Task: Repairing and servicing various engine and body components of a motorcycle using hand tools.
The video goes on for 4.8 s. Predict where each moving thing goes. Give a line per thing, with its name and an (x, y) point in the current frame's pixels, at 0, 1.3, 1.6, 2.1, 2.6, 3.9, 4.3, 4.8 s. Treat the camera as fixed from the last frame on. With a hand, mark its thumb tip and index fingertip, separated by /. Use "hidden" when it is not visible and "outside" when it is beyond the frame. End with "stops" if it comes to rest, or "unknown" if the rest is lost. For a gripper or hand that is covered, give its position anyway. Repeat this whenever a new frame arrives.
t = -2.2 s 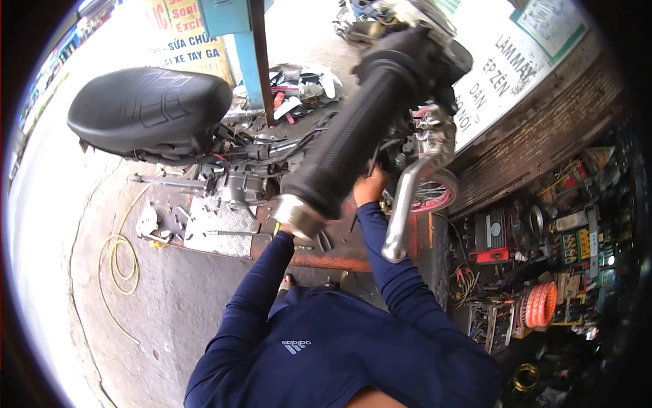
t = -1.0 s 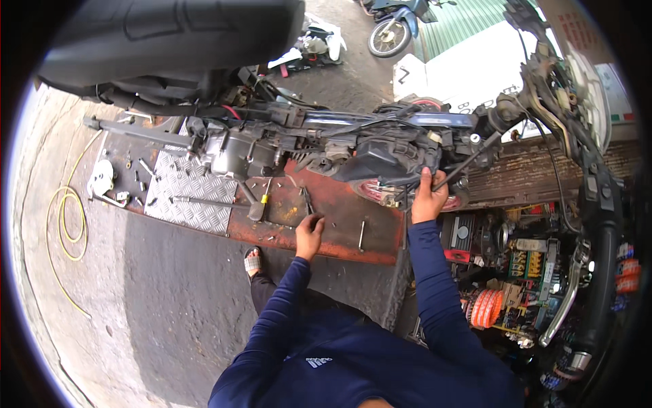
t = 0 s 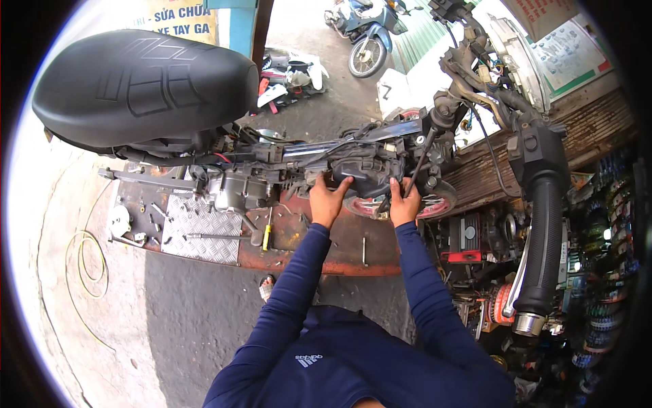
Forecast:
left hand: (349, 178)/(332, 174) (335, 177)/(336, 166) (334, 174)/(338, 161) (330, 174)/(336, 163) (331, 178)/(338, 165) (340, 178)/(337, 167) (340, 178)/(338, 166) (339, 185)/(336, 167)
right hand: (394, 178)/(400, 190) (350, 252)/(351, 253) (349, 248)/(350, 247) (340, 240)/(343, 238) (379, 154)/(386, 157) (370, 158)/(369, 159) (377, 152)/(363, 163) (380, 150)/(379, 162)

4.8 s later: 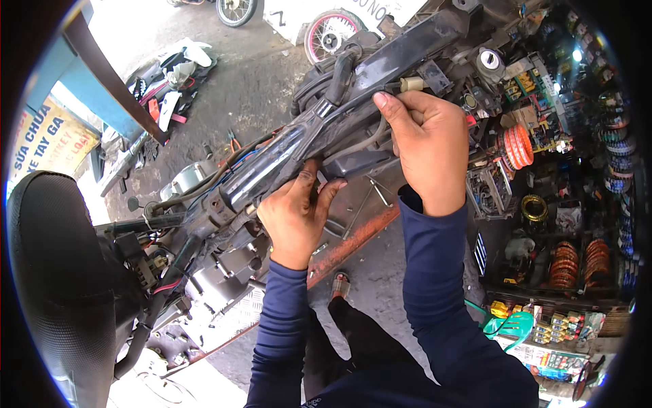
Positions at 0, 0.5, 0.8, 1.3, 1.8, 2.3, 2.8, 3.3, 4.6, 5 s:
black plastic air filter box: (365, 153) (377, 139) (380, 138) (380, 138) (378, 139) (378, 138) (379, 138) (345, 91) stops
bent grey rubber hose: (365, 144) (358, 184) (369, 176) (367, 205) (365, 211) (277, 164) (271, 164) (361, 156) stops
left hand: (340, 185)/(316, 162) (338, 183)/(314, 162) (339, 188)/(321, 162) (328, 191)/(324, 164) (327, 201)/(324, 185) (309, 169)/(286, 144) (295, 171)/(272, 130) (302, 208)/(271, 180) (310, 146)/(245, 125) (311, 151)/(236, 119)
right hand: (382, 99)/(389, 119) (380, 171)/(392, 189) (374, 195)/(378, 179) (356, 204)/(354, 195) (356, 213)/(357, 192) (386, 151)/(418, 116) (410, 137)/(416, 118) (368, 239)/(372, 234) (299, 146)/(278, 149) (293, 154)/(285, 151)

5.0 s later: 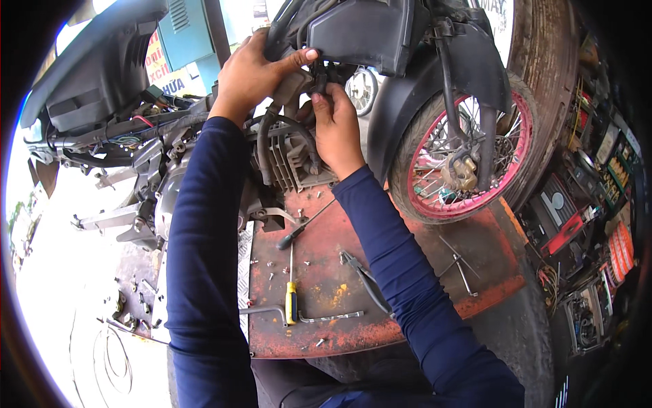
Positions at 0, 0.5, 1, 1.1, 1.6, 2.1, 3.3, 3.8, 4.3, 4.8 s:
black plastic air filter box: (365, 33) (362, 31) (362, 36) (362, 34) (369, 35) (375, 41) hidden (338, 36) stops
yellow-handled screwdriver: (291, 292) (291, 292) (291, 292) (291, 292) (291, 292) (291, 292) (294, 289) (391, 178) (402, 157) (413, 151)
left hand: (315, 57)/(268, 39) (310, 83)/(271, 34) (323, 92)/(270, 31) (317, 85)/(267, 33) (315, 86)/(268, 32) (323, 79)/(276, 25) (309, 78)/(263, 31) (309, 81)/(259, 30) (301, 83)/(250, 30) (298, 84)/(248, 31)
right hand: (316, 93)/(315, 100) (387, 46)/(422, 55) (401, 5)/(419, 18) (406, 6)/(425, 14) (410, 3)/outside (420, 3)/outside (293, 291)/(304, 284) (398, 179)/(381, 162) (413, 151)/(388, 144) (421, 144)/(397, 140)

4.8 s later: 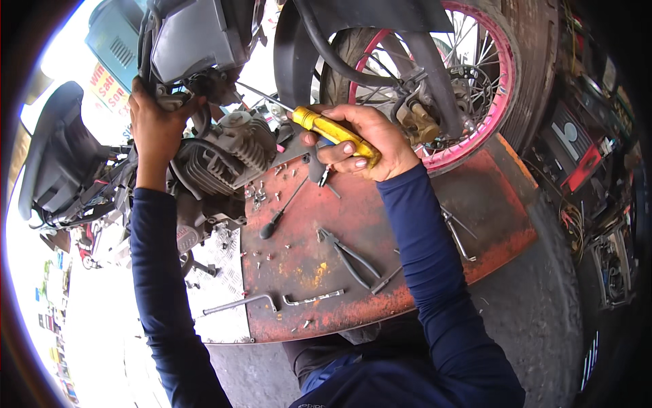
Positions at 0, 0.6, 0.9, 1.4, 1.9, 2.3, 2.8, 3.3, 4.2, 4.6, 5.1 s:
black plastic air filter box: (202, 39) (202, 39) (202, 39) (202, 39) (202, 39) (202, 39) (202, 39) (202, 39) (219, 38) (225, 31) (223, 30)
yellow-handled screwdriver: (316, 123) (263, 169) (311, 127) (278, 159) (309, 127) (291, 155) (277, 161) (240, 181) (227, 153) (224, 152) (216, 152)
left hand: (199, 96)/(137, 77) (201, 95)/(140, 75) (200, 96)/(139, 76) (199, 95)/(138, 75) (200, 97)/(138, 78) (199, 96)/(145, 78) (200, 94)/(142, 76) (201, 91)/(141, 75) (216, 59)/(166, 1) stops
right hand: (330, 110)/(298, 117) (284, 155)/(257, 150) (330, 113)/(302, 123) (292, 139)/(266, 127) (314, 111)/(282, 105) (296, 137)/(277, 126) (289, 138)/(271, 127) (246, 154)/(244, 137) (234, 113)/(235, 116) (228, 114)/(230, 113) (222, 116)/(227, 113)

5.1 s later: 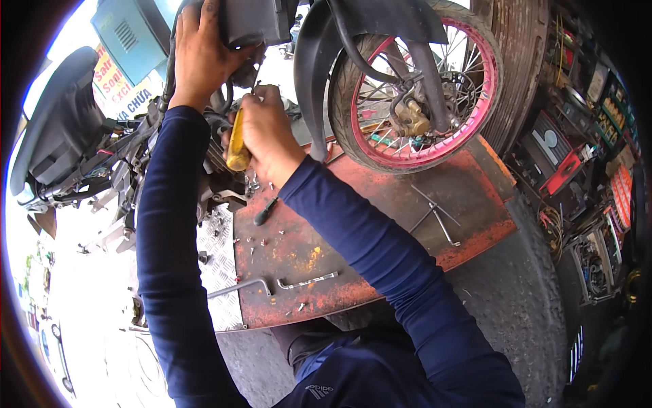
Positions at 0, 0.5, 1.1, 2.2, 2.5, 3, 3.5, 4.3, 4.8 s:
black plastic air filter box: (255, 20) (247, 24) (257, 25) (251, 30) (240, 36) (246, 16) (231, 19) (267, 20) (260, 25)
yellow-handled screwdriver: (239, 124) (274, 112) (299, 140) (382, 222) stops
left hand: (249, 44)/outside (243, 46)/outside (252, 41)/outside (250, 65)/(220, 7) (209, 50)/(186, 10) (219, 73)/(200, 26) (236, 70)/(198, 27) (262, 59)/outside (253, 64)/outside
right hand: (244, 96)/(247, 94) (270, 87)/(269, 89) (295, 125)/(289, 113) (260, 62)/outside (269, 56)/outside (274, 38)/outside (259, 44)/outside (318, 2)/outside (375, 14)/outside

